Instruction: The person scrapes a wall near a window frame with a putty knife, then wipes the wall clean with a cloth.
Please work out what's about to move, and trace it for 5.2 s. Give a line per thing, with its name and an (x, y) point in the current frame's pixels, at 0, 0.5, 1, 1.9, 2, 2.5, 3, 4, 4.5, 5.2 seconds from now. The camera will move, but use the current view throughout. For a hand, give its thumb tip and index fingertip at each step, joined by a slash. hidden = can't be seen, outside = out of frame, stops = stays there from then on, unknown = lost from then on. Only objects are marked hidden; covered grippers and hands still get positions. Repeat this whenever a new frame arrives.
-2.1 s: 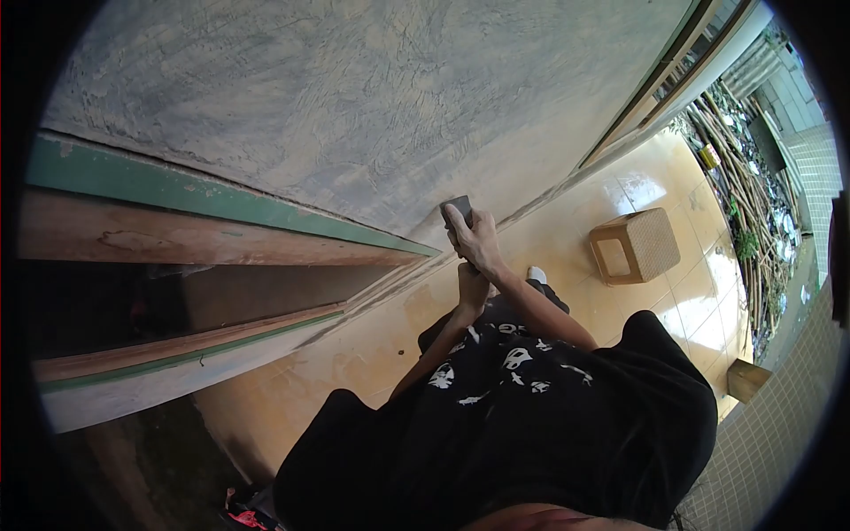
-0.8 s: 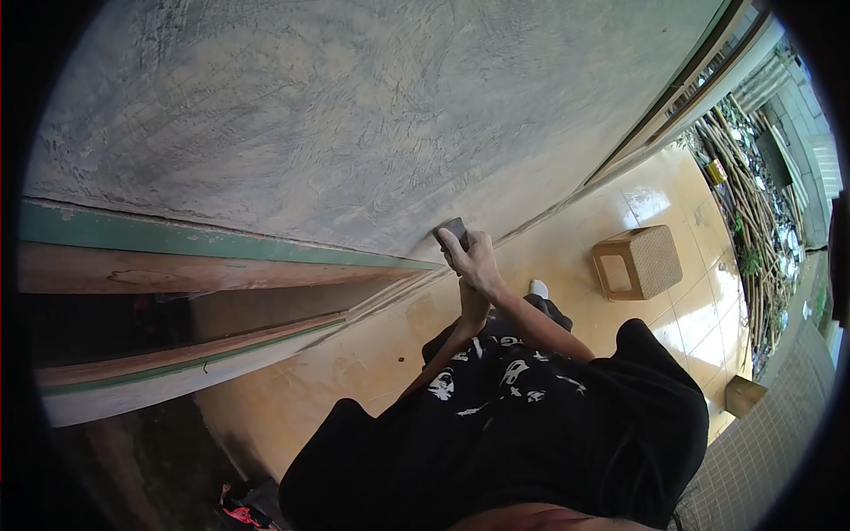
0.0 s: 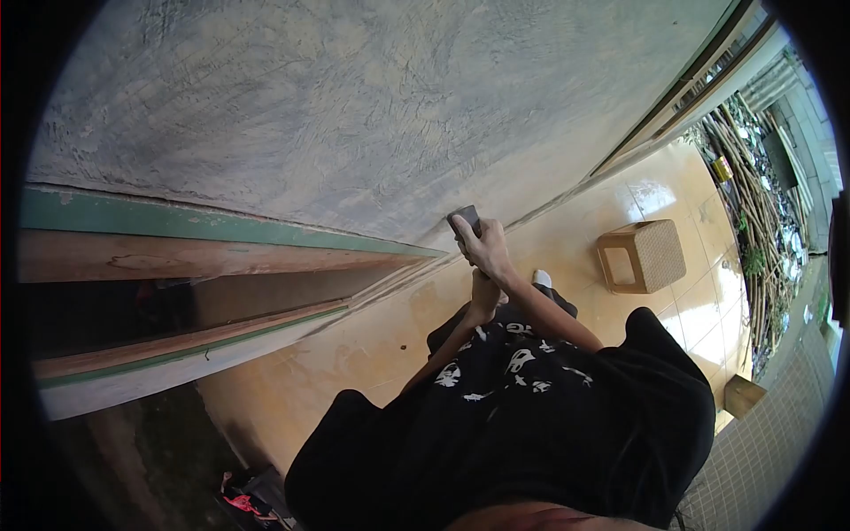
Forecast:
metal putty knife: (470, 223) (470, 213) (482, 218) (481, 271) (495, 282) (504, 335) (427, 305) (397, 298) stops
small dusty folded cloth: hidden hidden hidden (527, 284) (531, 300) (528, 363) (499, 281) (490, 199) (519, 185) (529, 203)
left hand: (501, 265)/(502, 264) (504, 251)/(499, 242) (510, 257)/(508, 262) (503, 297)/(504, 298) (513, 310)/(514, 307) (510, 364)/(508, 360) (441, 333)/(442, 326) (405, 321)/(407, 321) stops
right hand: (453, 220)/(459, 243) (454, 209)/(461, 232) (469, 214)/(474, 239) (542, 269)/(522, 270) (539, 285)/(522, 294) (528, 364)/(525, 352) (497, 291)/(499, 279) (484, 205)/(495, 189) (509, 196)/(524, 180) (460, 211)/(477, 201)

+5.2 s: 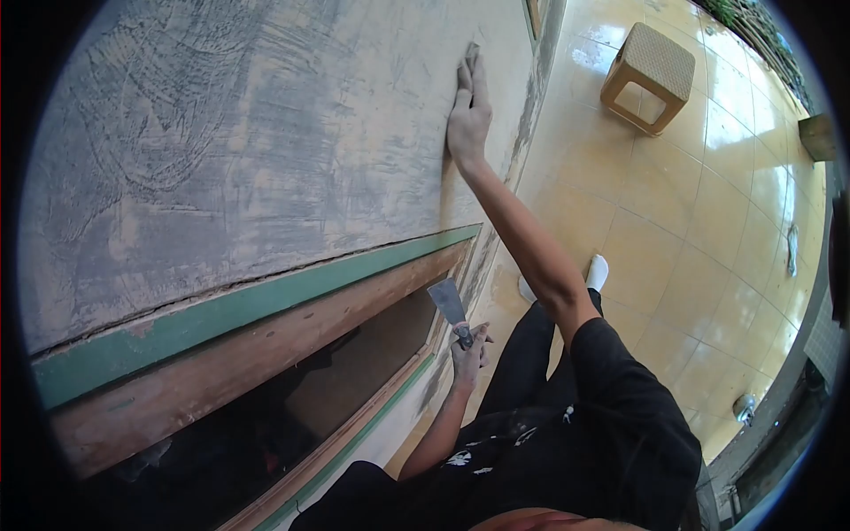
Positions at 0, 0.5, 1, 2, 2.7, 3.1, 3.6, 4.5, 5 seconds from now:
metal putty knife: (453, 312) (455, 323) (459, 328) (457, 312) (468, 285) (440, 262) (430, 223) (474, 228) (432, 232)
small dusty folded cloth: (469, 61) (346, 196) (405, 154) (407, 159) (487, 274) (450, 308) (443, 263) (478, 265) (442, 262)
left hand: (484, 331)/(487, 328) (485, 340)/(490, 336) (487, 345)/(491, 342) (489, 327)/(494, 327) (475, 315)/(500, 329) (489, 298)/(505, 318) (513, 236)/(513, 263) (544, 237)/(553, 254) (500, 232)/(493, 238)
right hand: (406, 151)/(405, 116) (380, 200)/(362, 165) (416, 148)/(407, 116) (427, 181)/(411, 156) (482, 246)/(463, 251) (417, 259)/(419, 261) (400, 229)/(408, 238) (469, 248)/(470, 255) (406, 233)/(428, 249)

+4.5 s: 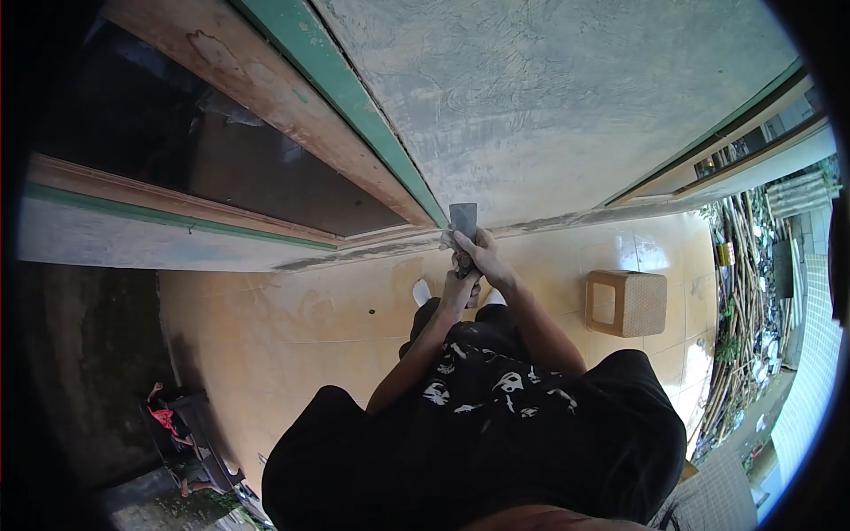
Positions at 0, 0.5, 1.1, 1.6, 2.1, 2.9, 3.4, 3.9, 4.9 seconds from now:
metal putty knife: (465, 230) (453, 210) (453, 198) (455, 198) (454, 190) (456, 194) (453, 200) stops
small dusty folded cloth: (449, 242) (441, 223) hidden hidden hidden hidden hidden hidden hidden
left hand: (479, 269)/(474, 278) (471, 244)/(465, 242) (484, 249)/(478, 249) (473, 250)/(468, 248) (480, 237)/(476, 235) (474, 249)/(470, 247) (472, 247)/(471, 250) (474, 243)/(470, 247) (476, 251)/(471, 259)
right hand: (457, 233)/(450, 235) (449, 198)/(442, 211) (447, 189)/(445, 211) (444, 190)/(442, 212) (445, 179)/(441, 201) (442, 181)/(441, 206) (443, 192)/(440, 213) stops

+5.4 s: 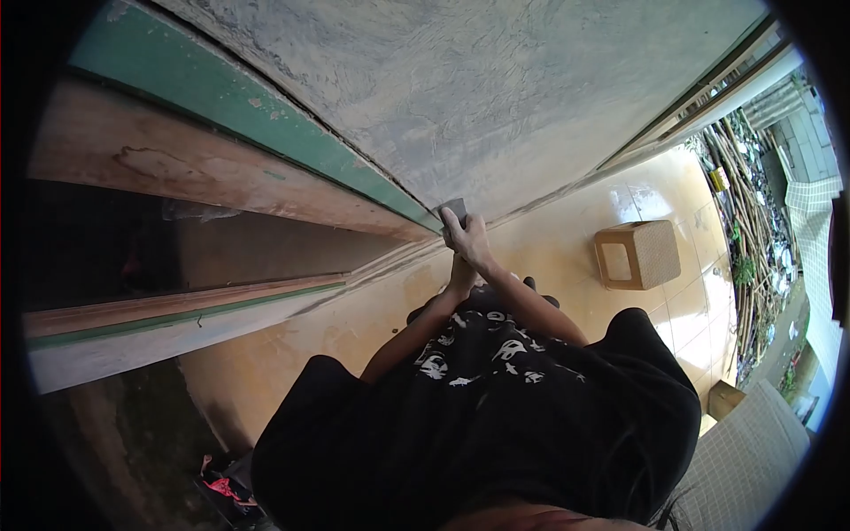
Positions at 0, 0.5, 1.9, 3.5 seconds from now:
left hand: (491, 246)/(488, 255) (495, 252)/(491, 260) (498, 262)/(491, 267) unknown

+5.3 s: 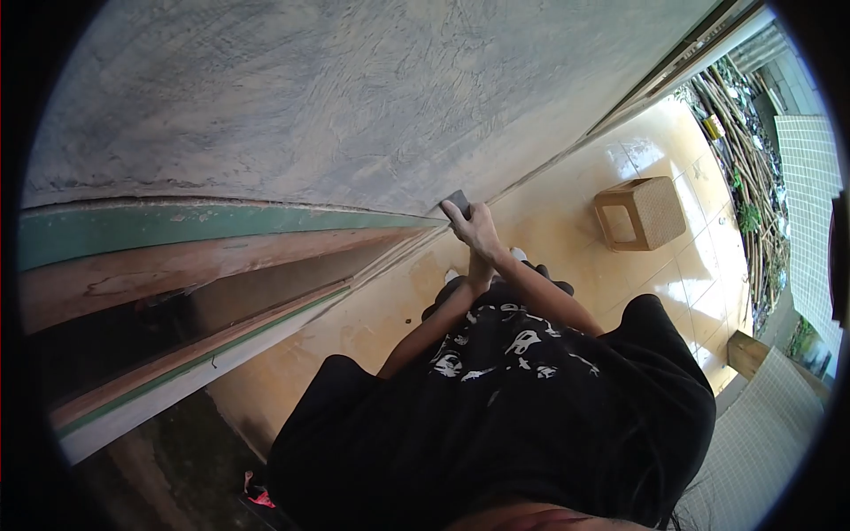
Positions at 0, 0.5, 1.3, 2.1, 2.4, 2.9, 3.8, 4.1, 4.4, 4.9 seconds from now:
metal putty knife: (460, 206) (462, 200) (470, 196) (470, 195) (471, 195) (469, 197) (491, 217) (482, 231) (477, 216) (506, 188)
right hand: (443, 203)/(458, 229) (448, 198)/(463, 223) (459, 192)/(464, 218) (456, 190)/(465, 217) (458, 191)/(465, 217) (454, 193)/(464, 219) (482, 208)/(488, 235) (475, 220)/(483, 246) (468, 203)/(474, 229) (497, 175)/(503, 200)

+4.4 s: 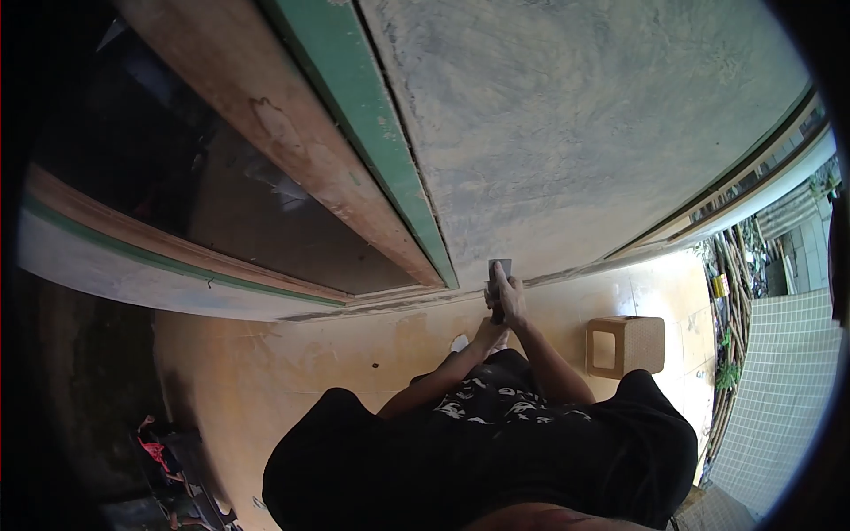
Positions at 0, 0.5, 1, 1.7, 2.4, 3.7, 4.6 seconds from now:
metal putty knife: (499, 279) (530, 267) stops
left hand: (514, 319)/(502, 329) (541, 304)/(533, 317) (544, 296)/(541, 309) (543, 301)/(542, 313) (542, 296)/(540, 306) (544, 301)/(541, 305) (548, 301)/(545, 306)
right hand: (499, 263)/(494, 287) (529, 252)/(525, 274) (532, 247)/(532, 272) (529, 254)/(525, 273) (524, 257)/(524, 276) (526, 254)/(527, 274) (531, 251)/(532, 271)

